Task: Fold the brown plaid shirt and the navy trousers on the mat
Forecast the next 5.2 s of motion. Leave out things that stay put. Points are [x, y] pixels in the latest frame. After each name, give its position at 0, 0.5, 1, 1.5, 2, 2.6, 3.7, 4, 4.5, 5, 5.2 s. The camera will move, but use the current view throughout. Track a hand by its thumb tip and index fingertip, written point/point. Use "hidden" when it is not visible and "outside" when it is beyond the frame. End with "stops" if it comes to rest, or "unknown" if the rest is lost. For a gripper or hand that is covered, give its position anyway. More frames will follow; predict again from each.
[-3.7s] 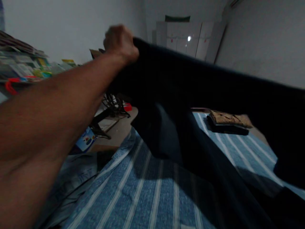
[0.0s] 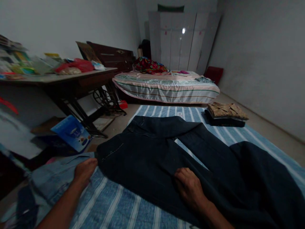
navy trousers: [175, 159] [177, 157] [176, 158] [177, 157] [175, 154] [176, 157] [174, 152] [175, 150] [172, 149] [176, 154] [175, 154]
left hand: [99, 161]/[100, 163] [105, 149]/[105, 151] [169, 161]/[165, 150] [168, 161]/[165, 150] [168, 160]/[165, 150] [168, 159]/[165, 149] [169, 156]/[165, 146] [169, 155]/[165, 146] [169, 155]/[165, 145] [169, 156]/[165, 147] [167, 157]/[164, 147]
right hand: [178, 179]/[174, 179] [178, 177]/[174, 179] [178, 179]/[174, 179] [175, 175]/[170, 173] [175, 174]/[180, 160] [223, 177]/[224, 179] [243, 181]/[246, 176] [245, 183]/[245, 177] unknown

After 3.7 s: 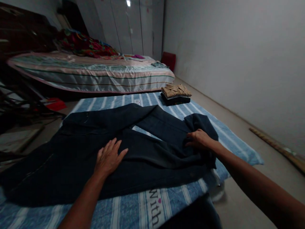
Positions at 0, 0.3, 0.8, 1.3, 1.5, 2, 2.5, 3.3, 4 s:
left hand: [124, 150]/[120, 142] [125, 149]/[120, 141] [125, 149]/[120, 141] [125, 150]/[120, 143] [123, 151]/[118, 144] [122, 152]/[119, 144] [122, 153]/[119, 145] [120, 152]/[117, 146] [122, 128]/[123, 128]

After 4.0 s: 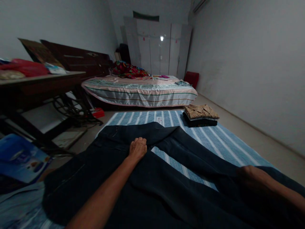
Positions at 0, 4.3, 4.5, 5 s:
left hand: [145, 145]/[146, 145] [120, 117]/[117, 114] [132, 141]/[132, 136] [119, 145]/[119, 144]
right hand: [243, 177]/[242, 182] [255, 159]/[254, 158] [248, 164]/[246, 163] [248, 161]/[245, 162]

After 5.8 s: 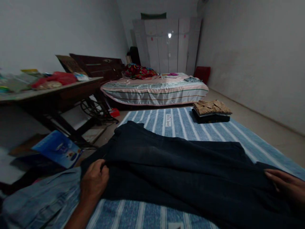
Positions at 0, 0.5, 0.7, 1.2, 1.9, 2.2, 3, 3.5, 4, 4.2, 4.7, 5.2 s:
navy trousers: [160, 169] [166, 167] [159, 164] [159, 161] [159, 161] [159, 160] [158, 159] [162, 157] [156, 154] [155, 153] [157, 157] [158, 165]
left hand: [105, 165]/[107, 162] [167, 160]/[169, 161] [177, 156]/[178, 158] [179, 160]/[181, 157] [179, 158]/[180, 160] [178, 156]/[179, 159] [176, 154]/[176, 155] [209, 152]/[208, 142] [197, 126]/[194, 129] [187, 133]/[185, 129] [195, 165]/[197, 165] [156, 187]/[159, 184]
right hand: [267, 173]/[266, 173] [265, 172]/[264, 170] [264, 170]/[263, 169] [263, 170]/[261, 169] [263, 166]/[262, 166] [266, 159]/[264, 158] [259, 144]/[260, 146] [257, 132]/[256, 135] [267, 130]/[264, 133] [276, 151]/[275, 155] [292, 175]/[289, 175] [232, 185]/[227, 179]

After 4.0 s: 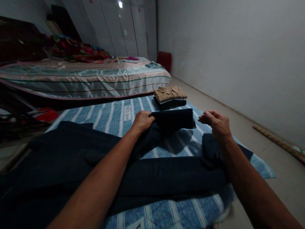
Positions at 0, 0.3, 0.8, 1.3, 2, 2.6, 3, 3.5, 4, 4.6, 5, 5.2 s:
navy trousers: [100, 167] [102, 165] [104, 170] [107, 178] [111, 179] [105, 174] [97, 183] [105, 177] [113, 172] [108, 175] [105, 170] [103, 169]
left hand: [153, 119]/[151, 122] [145, 128]/[143, 124] [152, 161]/[155, 160] [103, 209]/[109, 202] [48, 206]/[61, 199] [67, 182]/[74, 172] [62, 221]/[71, 211] outside/[94, 217] [94, 226]/[93, 222] [111, 197]/[117, 192] [120, 192]/[127, 190] [120, 192]/[126, 189]
right hand: [204, 113]/[204, 115] [212, 127]/[212, 130] [220, 142]/[219, 142] [185, 167]/[182, 162] [140, 151]/[138, 155] [142, 136]/[143, 137] [149, 154]/[150, 153] [180, 186]/[178, 185] [172, 147]/[173, 147] [184, 200]/[182, 190] stops

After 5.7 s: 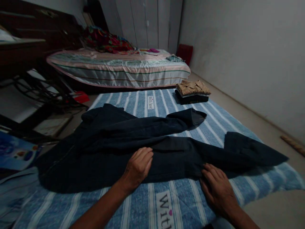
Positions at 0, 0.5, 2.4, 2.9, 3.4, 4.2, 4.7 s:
navy trousers: [141, 146] [142, 144] [116, 157] [106, 161] [111, 152] [111, 151] [112, 150]
left hand: [150, 158]/[155, 154] [151, 148]/[155, 149] unknown
right hand: [203, 179]/[200, 173] [215, 174]/[214, 168] [236, 176]/[230, 168] [263, 172]/[258, 171] [208, 151]/[212, 154] [214, 142]/[209, 136] [203, 140]/[199, 141]

